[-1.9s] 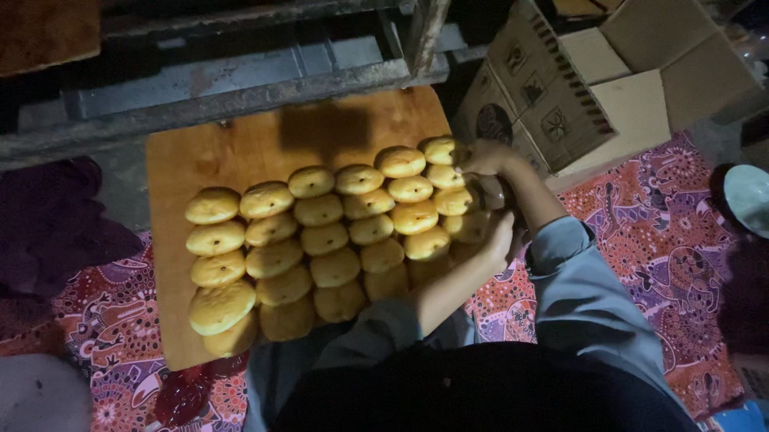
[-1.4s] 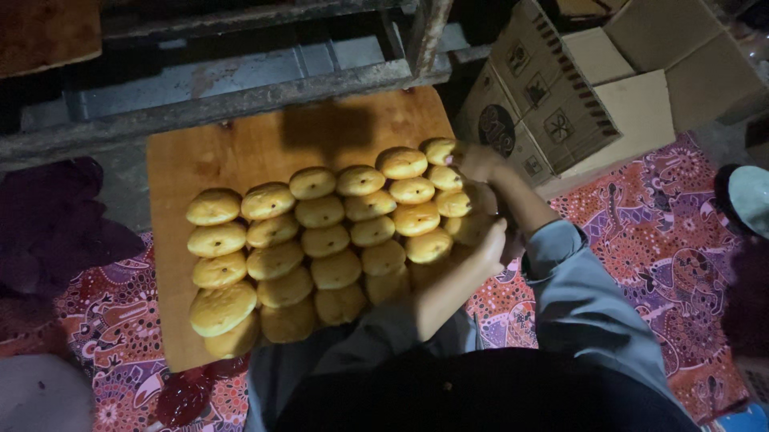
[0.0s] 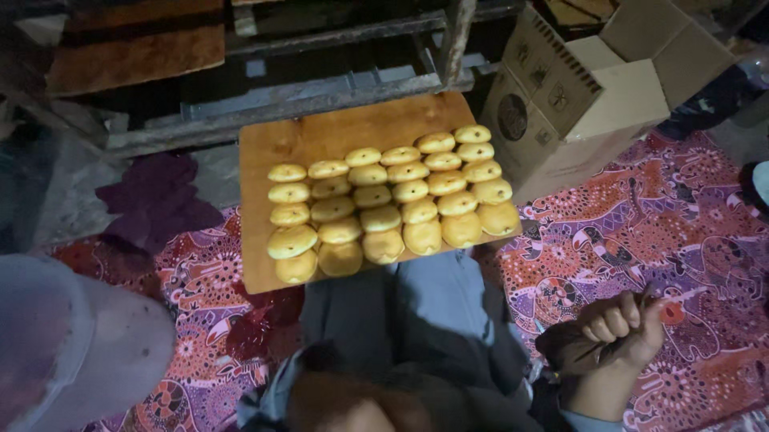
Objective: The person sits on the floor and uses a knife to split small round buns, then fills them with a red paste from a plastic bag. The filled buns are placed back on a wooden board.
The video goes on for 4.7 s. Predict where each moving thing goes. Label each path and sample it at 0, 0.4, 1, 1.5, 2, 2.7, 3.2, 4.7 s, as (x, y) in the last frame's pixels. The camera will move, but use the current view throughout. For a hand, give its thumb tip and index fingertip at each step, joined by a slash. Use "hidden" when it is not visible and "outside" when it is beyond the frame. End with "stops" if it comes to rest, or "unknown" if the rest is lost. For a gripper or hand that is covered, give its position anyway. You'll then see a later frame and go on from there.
brown chocolate piping bag: (580, 346) (559, 354) (535, 343) (460, 299) (445, 307) (442, 305) (436, 305) (443, 274)
left hand: (387, 419)/(400, 416) outside (380, 420)/(412, 409) (469, 330)/(465, 319) (462, 335)/(463, 327) (441, 314)/(455, 326) (439, 312)/(448, 328) (449, 283)/(447, 271)
right hand: (668, 303)/(637, 329) (614, 299)/(595, 326) (572, 284)/(561, 313) (471, 245)/(467, 269) (424, 279)/(425, 267) (426, 259)/(429, 272) (428, 249)/(430, 255) (418, 218)/(427, 226)

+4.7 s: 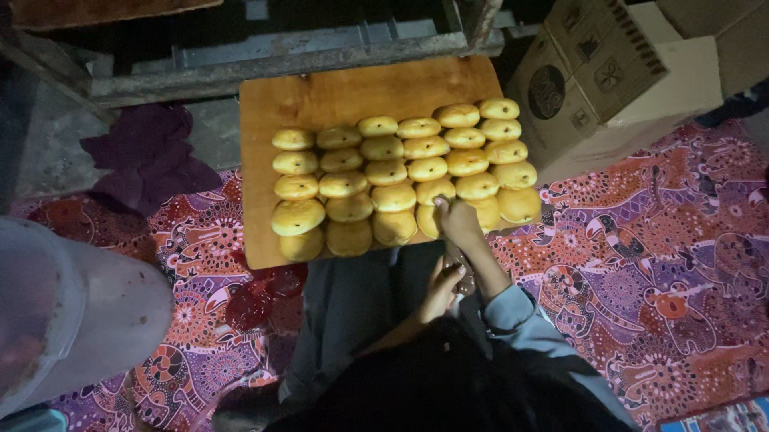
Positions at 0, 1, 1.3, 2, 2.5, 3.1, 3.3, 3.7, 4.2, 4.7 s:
brown chocolate piping bag: (457, 258) (470, 243) (479, 229) (469, 217) (470, 225) (478, 218) (466, 211) (473, 188) stops
left hand: (462, 268)/(461, 255) (472, 269)/(468, 259) (482, 260)/(471, 233) (476, 240)/(468, 224) (458, 223)/(475, 217) (473, 241)/(471, 228) (465, 226)/(461, 215) (488, 234)/(473, 206) (408, 278)/(420, 265) (370, 271)/(389, 258)
right hand: (436, 198)/(443, 207) (459, 218)/(463, 203) (439, 198)/(442, 191) (424, 174)/(436, 171) (443, 170)/(443, 182) (467, 186)/(467, 176) (460, 178)/(448, 177) (461, 169)/(447, 147) (436, 164)/(437, 171) (442, 155)/(443, 161)

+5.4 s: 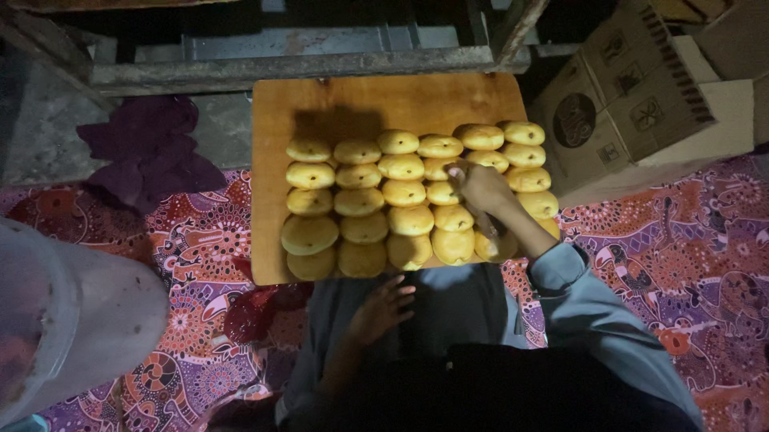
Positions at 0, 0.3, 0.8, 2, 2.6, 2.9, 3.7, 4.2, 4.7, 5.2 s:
brown chocolate piping bag: (483, 216) (485, 215) (497, 196) (488, 190) (450, 289) (412, 316) (381, 314) (383, 320) (394, 311) (406, 296)
left hand: (382, 291)/(401, 278) (382, 293)/(401, 278) (379, 291)/(401, 279) (380, 292)/(401, 279) (453, 338)/(456, 319) (423, 341)/(425, 325) (396, 357)/(403, 351) (393, 361)/(400, 348) (392, 337)/(391, 320) (420, 316)/(419, 305)
right hand: (451, 171)/(453, 170) (458, 171)/(464, 174) (468, 147)/(477, 161) (472, 145)/(485, 169) (453, 291)/(438, 279) (397, 316)/(396, 292) (369, 295)/(370, 286) (372, 280)/(370, 267) (385, 276)/(382, 274) (385, 254)/(387, 253)

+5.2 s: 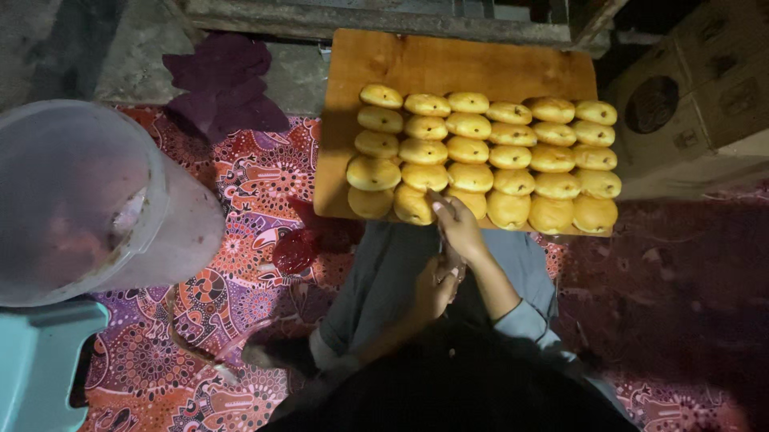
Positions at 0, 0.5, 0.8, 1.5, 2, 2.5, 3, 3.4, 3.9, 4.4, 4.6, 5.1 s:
brown chocolate piping bag: (447, 250) (439, 239) (437, 241) (449, 210) (457, 212) (453, 213) (437, 217) (448, 224) (446, 214) (444, 212) (445, 210) (461, 183)
left hand: (455, 273)/(456, 263) (448, 258)/(444, 246) (444, 257)/(441, 251) (451, 247)/(448, 231) (453, 274)/(448, 246) (444, 268)/(452, 258) (438, 265)/(448, 256) (438, 267)/(446, 261) (437, 262)/(448, 254) stops
right hand: (435, 203)/(436, 205) (424, 184)/(430, 193) (426, 184)/(430, 196) (436, 217)/(446, 188) (441, 171)/(442, 167) (439, 164)/(445, 162) (435, 186)/(441, 183) (452, 188)/(455, 186) (434, 163)/(449, 165) (434, 162)/(445, 169) (437, 162)/(447, 171) (449, 127)/(462, 138)

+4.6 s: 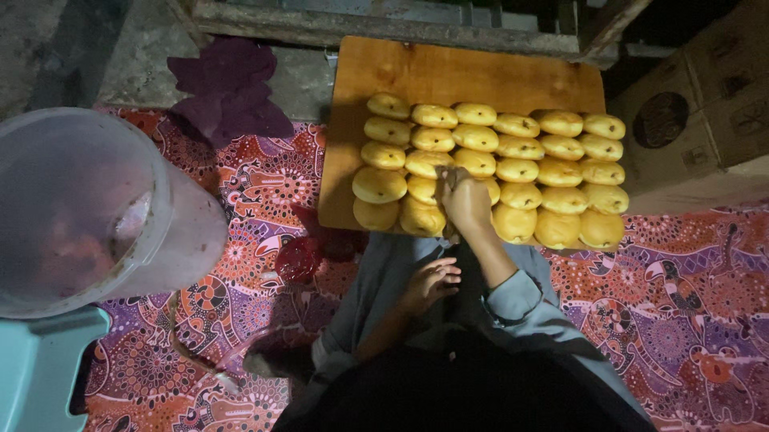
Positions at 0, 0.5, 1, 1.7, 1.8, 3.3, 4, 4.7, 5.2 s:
brown chocolate piping bag: (452, 221) (468, 194) (457, 186) (462, 190) (465, 189) (487, 217) (495, 180) (482, 172) (477, 177)
left hand: (443, 269)/(453, 261) (441, 267)/(452, 258) (441, 265)/(453, 256) (440, 266)/(451, 256) (438, 267)/(449, 257) (478, 270)/(474, 272) (481, 265)/(481, 258) (454, 260)/(468, 258) (453, 260)/(467, 257)
right hand: (444, 173)/(454, 181) (457, 138)/(469, 149) (440, 129)/(446, 138) (444, 144)/(447, 145) (450, 137)/(456, 144) (471, 214)/(481, 200) (467, 127)/(459, 120) (446, 122)/(448, 114) (447, 131)/(450, 124)

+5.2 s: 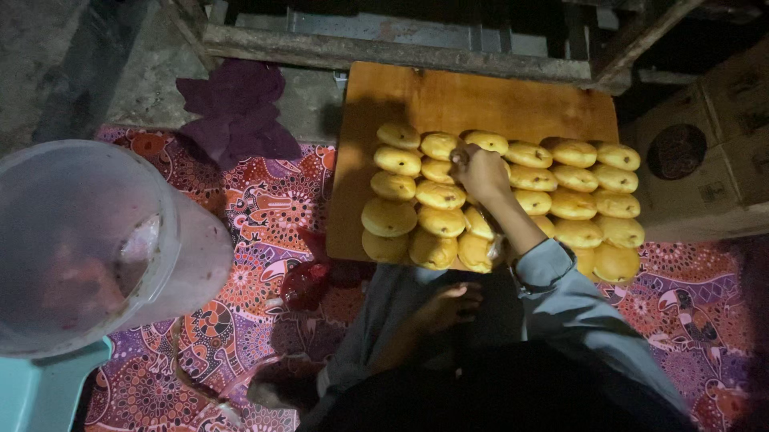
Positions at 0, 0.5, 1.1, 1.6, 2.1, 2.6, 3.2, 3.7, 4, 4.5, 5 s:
brown chocolate piping bag: (489, 211) (490, 212) (435, 284) (336, 313) (331, 304) (336, 305) (336, 305) (336, 305) (336, 305) (336, 305) hidden
red jam piping bag: (305, 284) (305, 284) (305, 284) (305, 284) (305, 284) (307, 285) (372, 328) (557, 335) (572, 347) (563, 350) (577, 347)
left hand: (462, 291)/(477, 287) (462, 293)/(477, 289) (425, 308)/(423, 275) (339, 311)/(334, 295) (344, 289)/(332, 284) (324, 295)/(291, 268) (370, 335)/(359, 300) (554, 340)/(553, 326) (571, 356)/(572, 336) (562, 355)/(566, 345) (571, 349)/(571, 337)
right hand: (458, 163)/(461, 155) (467, 162)/(471, 157) (448, 291)/(437, 274) (411, 325)/(406, 306) (466, 326)/(464, 317) (455, 325)/(453, 317) (430, 345)/(420, 310) (554, 321)/(566, 292) (570, 325)/(574, 298) (566, 318)/(579, 294) (599, 310)/(596, 289)

